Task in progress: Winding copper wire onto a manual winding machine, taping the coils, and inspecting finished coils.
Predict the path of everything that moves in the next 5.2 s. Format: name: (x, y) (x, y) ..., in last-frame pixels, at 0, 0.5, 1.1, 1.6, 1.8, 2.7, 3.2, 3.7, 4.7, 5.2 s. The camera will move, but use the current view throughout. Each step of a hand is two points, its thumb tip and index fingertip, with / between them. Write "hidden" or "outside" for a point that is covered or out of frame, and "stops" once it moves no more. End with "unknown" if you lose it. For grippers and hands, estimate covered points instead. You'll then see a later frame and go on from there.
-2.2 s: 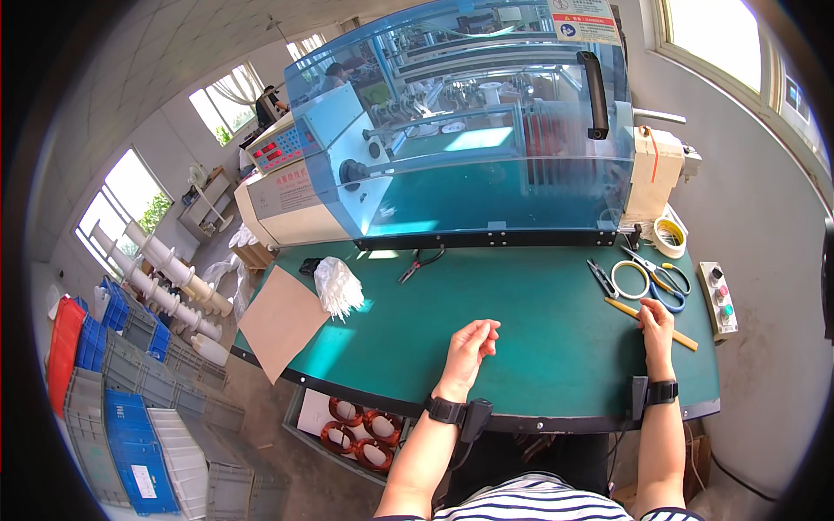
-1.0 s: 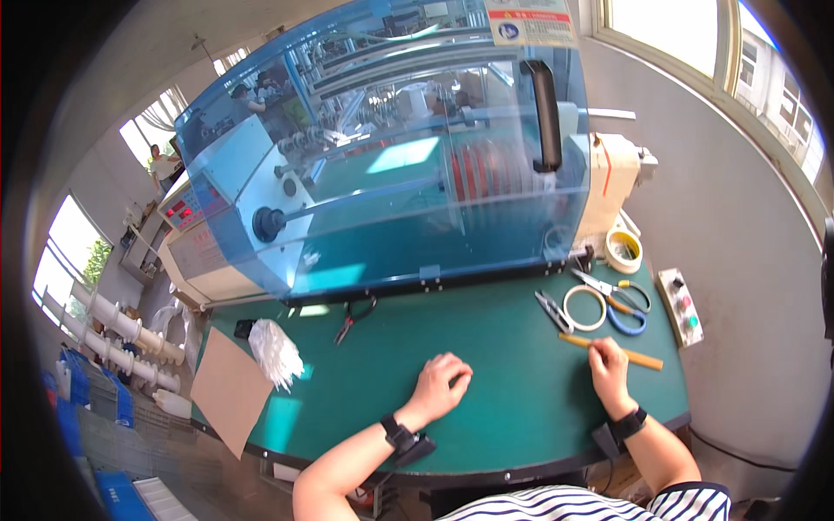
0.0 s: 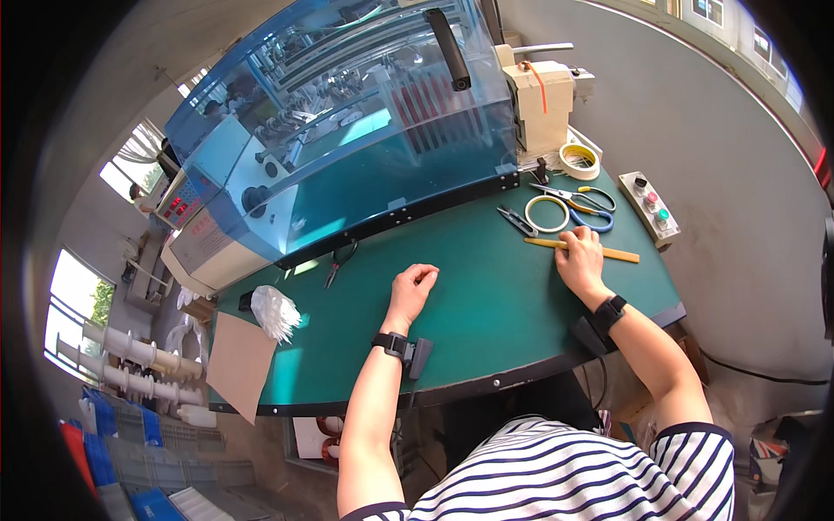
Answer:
blue transparent machine cover with black handle: (349, 124) (349, 124) (349, 124) (267, 160) (213, 195) (189, 173) stops
scissors with blue and yellow handles: (579, 203) (579, 203) (579, 203) (570, 199) (571, 199) (484, 69) (428, 47) (575, 193) (586, 197) (592, 199)
left hand: (433, 274)/(435, 271) (440, 278)/(441, 273) (494, 74)/(441, 48) (334, 126)/(305, 112) (245, 183)/(227, 180) (394, 61)/(398, 71) (392, 60)/(393, 63) (402, 148)/(403, 150) (394, 131)/(394, 125) (364, 156)/(363, 145)
right hand: (562, 248)/(563, 237) (561, 246)/(561, 237) (584, 225)/(589, 201) (589, 223)/(591, 199) (591, 224)/(591, 200) (508, 81)/(508, 68) (446, 47)/(447, 40) (585, 212)/(585, 193) (503, 130)/(501, 127) (493, 154)/(490, 147)

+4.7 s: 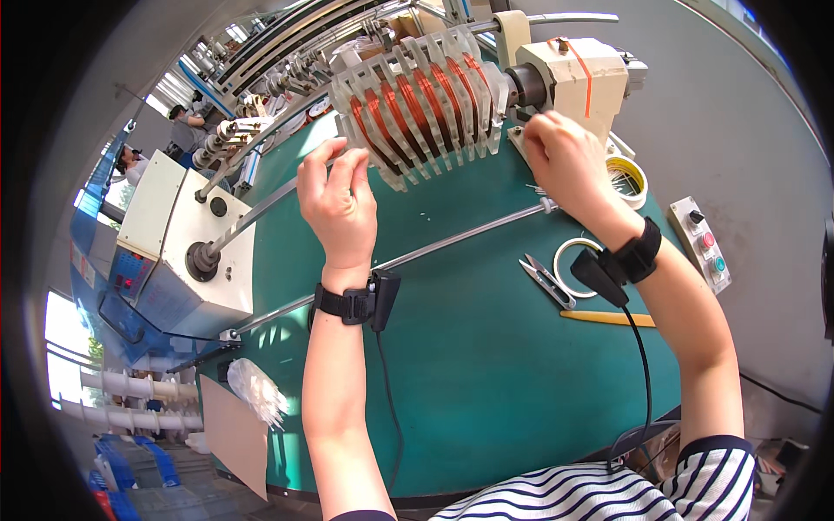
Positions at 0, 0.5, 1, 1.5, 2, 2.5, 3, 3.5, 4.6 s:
thin white tape strip: hidden (358, 179) (363, 184) (353, 180) (428, 215) (387, 168) (397, 167) (543, 125) (534, 127)
left hand: (362, 161)/(361, 153) (325, 196)/(321, 178) (341, 204)/(341, 194) (325, 191)/(326, 191) (398, 247)/(402, 237) (383, 172)/(383, 169) (388, 171)/(385, 171) (381, 173)/(380, 168) (353, 180)/(350, 181)
right hand: (535, 144)/(531, 139) (506, 162)/(501, 149) (517, 154)/(518, 154) (550, 140)/(556, 142) (517, 131)/(522, 130) (518, 130)/(523, 129) (519, 128)/(525, 125) (588, 132)/(592, 133) (593, 142)/(597, 143)

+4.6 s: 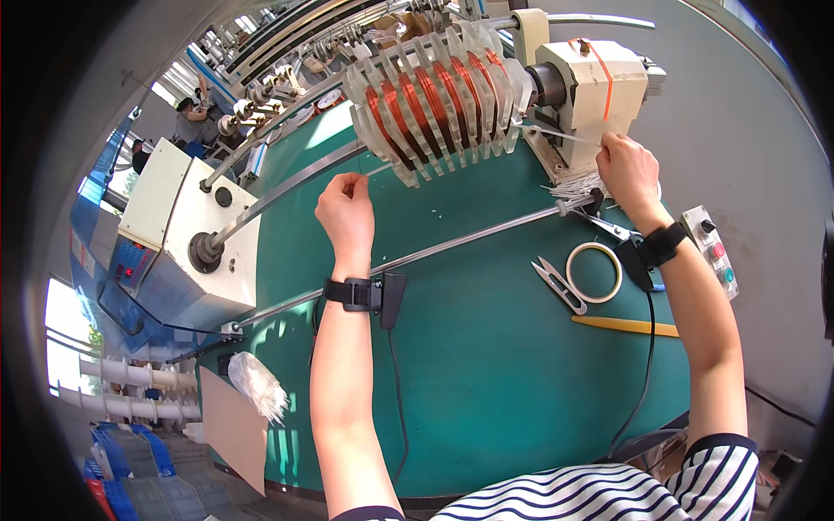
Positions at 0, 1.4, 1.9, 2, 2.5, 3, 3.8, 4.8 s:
flat yellow pointed stick: (629, 326) (619, 153) (522, 111) (523, 113) (517, 82) (492, 216) (481, 220) (483, 227)
thin white tape strip: (550, 132) (400, 180) (398, 181) (402, 181) (394, 170) (417, 156) (427, 151) (417, 157)
left hand: (362, 177)/(359, 178) (385, 204)/(389, 202) (394, 201)/(397, 198) (396, 204)/(399, 199) (399, 187)/(401, 182) (448, 158)/(452, 148) (452, 162)/(454, 149) (436, 184)/(429, 172)
right hand: (607, 149)/(611, 151) (571, 143)/(548, 142) (470, 110)/(449, 118) (473, 114)/(452, 123) (460, 79)/(438, 78) (448, 178)/(438, 166) (438, 175)/(430, 166) (443, 182)/(438, 172)

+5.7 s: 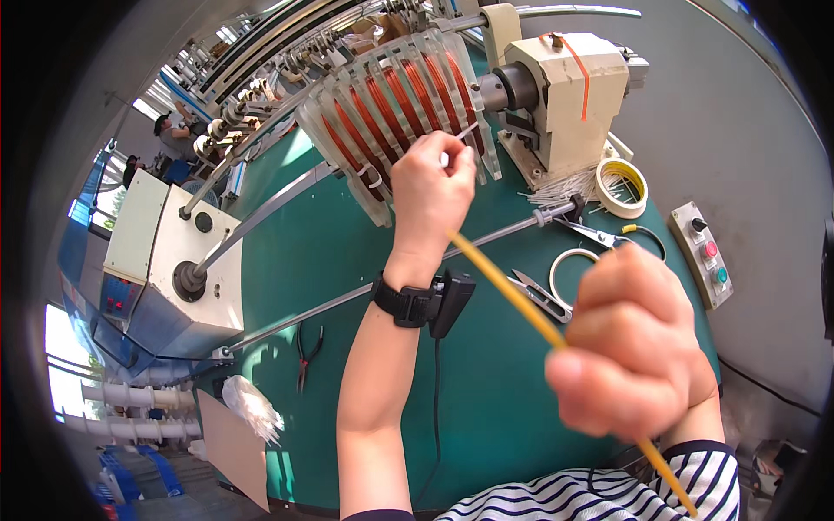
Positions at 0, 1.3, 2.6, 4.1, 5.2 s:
flat yellow pointed stick: (567, 352) (620, 222) (555, 215) (520, 224) (530, 224)
thin white tape strip: (465, 133) (489, 139) (447, 130) (434, 135) (435, 134)
left hand: (465, 147)/(460, 151) (483, 153)/(479, 158) (418, 145)/(408, 157) (408, 148)/(404, 159) (410, 149)/(406, 156)
right hand: (556, 359)/(541, 374) (561, 167)/(562, 151) (503, 159)/(501, 154) (465, 174)/(461, 164) (478, 172)/(475, 161)

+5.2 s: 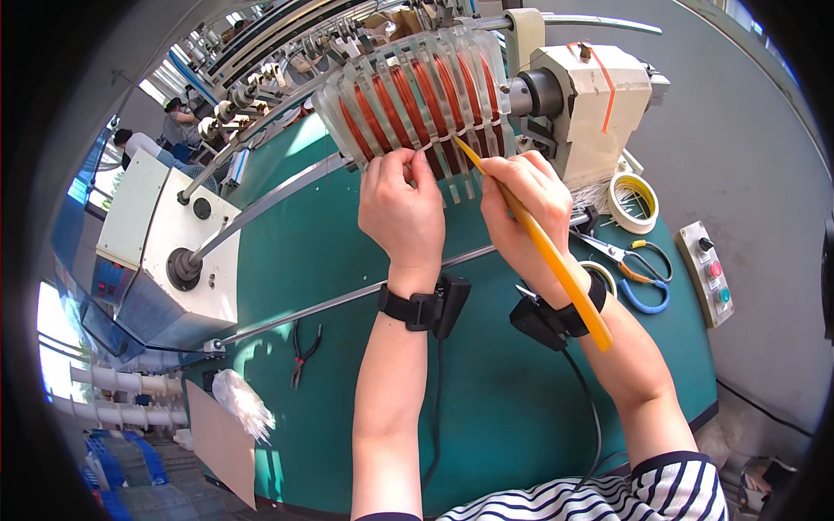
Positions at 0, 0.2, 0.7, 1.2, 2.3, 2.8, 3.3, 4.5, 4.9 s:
flat yellow pointed stick: (540, 237) (538, 232) (594, 208) (619, 215) (571, 216) (535, 228) (507, 218) (499, 261) (511, 249)
thin white tape strip: (444, 138) (445, 137) (460, 135) (460, 132) (383, 174) (395, 162) (391, 160) (404, 158) (413, 153)
left hand: (418, 153)/(412, 159) (415, 154)/(410, 162) (495, 182)/(493, 160) (517, 174)/(504, 137) (385, 185)/(372, 171) (427, 167)/(427, 166) (432, 163)/(437, 162) (393, 212)/(387, 188) (395, 200)/(394, 165)
right hand: (488, 180)/(487, 169) (490, 176)/(487, 167) (537, 159)/(534, 147) (564, 153)/(560, 140) (500, 168)/(498, 158) (467, 182)/(462, 168) (432, 170)/(426, 162) (440, 213)/(436, 204) (462, 196)/(459, 187)

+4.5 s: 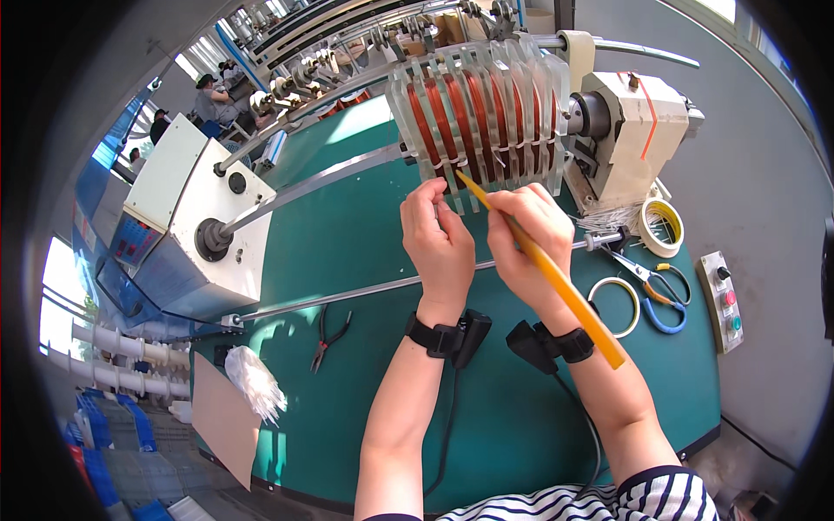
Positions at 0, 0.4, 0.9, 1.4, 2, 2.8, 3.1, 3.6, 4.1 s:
flat yellow pointed stick: (546, 264) (558, 255) (561, 252) (585, 237) (608, 232) (568, 253) (556, 251) (483, 278) (516, 374)
thin white tape strip: (469, 158) (475, 154) (476, 157) (492, 150) (500, 146) (492, 151) (491, 150) (501, 151) (501, 151)
left hand: (443, 208)/(441, 184) (445, 198)/(450, 163) (452, 201)/(469, 164) (442, 195)/(467, 158) (468, 180)/(476, 162) (473, 163)/(468, 165) (474, 165)/(466, 165) (462, 177)/(410, 147) (468, 150)/(384, 111)
right hand: (495, 214)/(494, 204) (517, 201)/(517, 192) (512, 201)/(514, 190) (527, 189)/(527, 178) (551, 176)/(546, 163) (518, 195)/(520, 189) (513, 193)/(513, 182) (475, 202)/(476, 199) (545, 341)/(536, 310)

